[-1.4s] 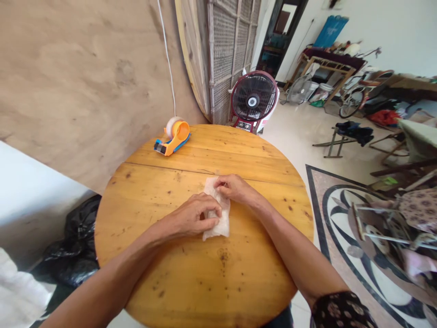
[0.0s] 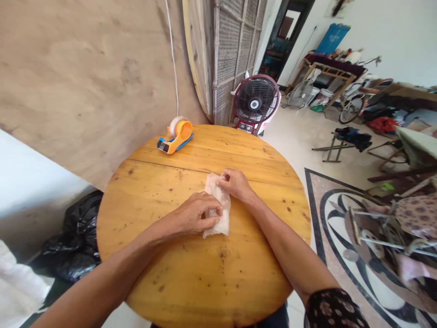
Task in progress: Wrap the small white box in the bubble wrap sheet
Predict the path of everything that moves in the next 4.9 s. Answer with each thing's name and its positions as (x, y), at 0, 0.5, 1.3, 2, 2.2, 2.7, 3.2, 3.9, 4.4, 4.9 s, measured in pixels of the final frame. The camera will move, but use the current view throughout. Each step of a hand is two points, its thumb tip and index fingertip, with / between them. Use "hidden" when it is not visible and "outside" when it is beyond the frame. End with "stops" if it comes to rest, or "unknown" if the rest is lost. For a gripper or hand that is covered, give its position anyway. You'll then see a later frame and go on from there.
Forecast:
bubble wrap sheet: (218, 203) (219, 201) (218, 199) (219, 210) (218, 214) (213, 229) (208, 233) (211, 238) (213, 231) (214, 232)
left hand: (216, 218)/(220, 218) (218, 217)/(221, 218) (217, 219)/(217, 223) (213, 220)/(210, 210) (215, 220)/(208, 195) (210, 221)/(208, 219) (205, 231)/(210, 219) (204, 235)/(216, 230) (206, 234)/(214, 234) (204, 236)/(213, 234)
right hand: (219, 182)/(222, 183) (219, 180)/(222, 181) (217, 177)/(224, 176) (222, 200)/(231, 199) (219, 208)/(230, 207) (217, 242)/(224, 243) (216, 244)/(212, 247) (219, 246)/(217, 251) (221, 242)/(218, 247) (227, 242)/(215, 236)

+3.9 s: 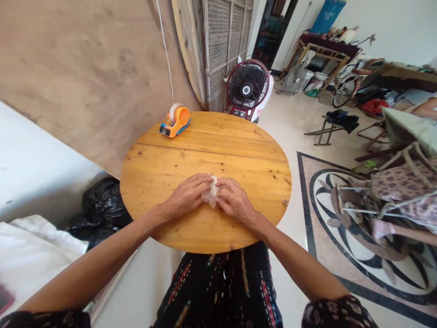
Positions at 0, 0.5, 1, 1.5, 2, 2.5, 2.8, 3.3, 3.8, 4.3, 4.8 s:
bubble wrap sheet: (212, 192) (213, 189) (214, 190) (219, 185) (218, 178) stops
small white box: hidden hidden (215, 188) (218, 187) (219, 178) stops
left hand: (207, 191)/(215, 187) (208, 192)/(214, 191) (207, 194)/(213, 192) (213, 183)/(218, 179) (216, 174)/(214, 176) (216, 175)/(217, 176) (217, 174)/(218, 175) (217, 173)/(217, 163) stops
right hand: (218, 197)/(217, 199) (220, 196)/(218, 201) (225, 197)/(215, 192) (225, 188)/(220, 180) (217, 187)/(219, 170) (217, 181)/(218, 176) (219, 179)/(220, 171) (220, 179)/(223, 167) (220, 179)/(224, 166) (221, 179)/(226, 162) (230, 178)/(227, 167)

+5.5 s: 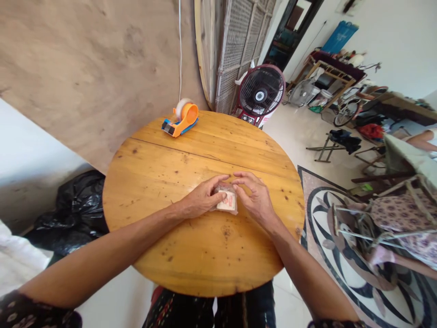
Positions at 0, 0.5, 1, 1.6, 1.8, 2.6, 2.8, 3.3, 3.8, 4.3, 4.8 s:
left hand: (227, 196)/(230, 178) (228, 194)/(230, 178) (227, 192)/(230, 180) (227, 192)/(231, 184) (227, 192)/(231, 185) (224, 197)/(224, 174) (223, 211)/(228, 177) (226, 209)/(232, 185) (225, 208)/(232, 190) (223, 212)/(230, 182) (221, 210)/(228, 178)
right hand: (236, 186)/(231, 185) (233, 189)/(228, 191) (233, 195)/(227, 198) (232, 205)/(226, 199) (229, 216)/(226, 200) (230, 215)/(240, 182) (227, 213)/(238, 180) (229, 210)/(237, 186) (230, 210)/(228, 196) (245, 206)/(247, 187) (256, 194)/(250, 184)

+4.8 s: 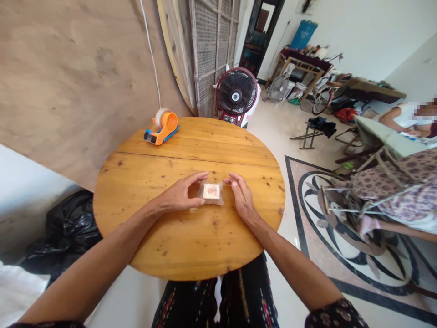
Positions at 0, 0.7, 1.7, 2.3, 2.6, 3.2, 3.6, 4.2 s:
left hand: (205, 201)/(209, 173) (206, 200)/(210, 175) (191, 175)/(193, 170) (188, 175)/(188, 170) (188, 175)/(189, 170) (184, 173)/(188, 170) (190, 172)/(194, 171) (200, 179)/(202, 175)

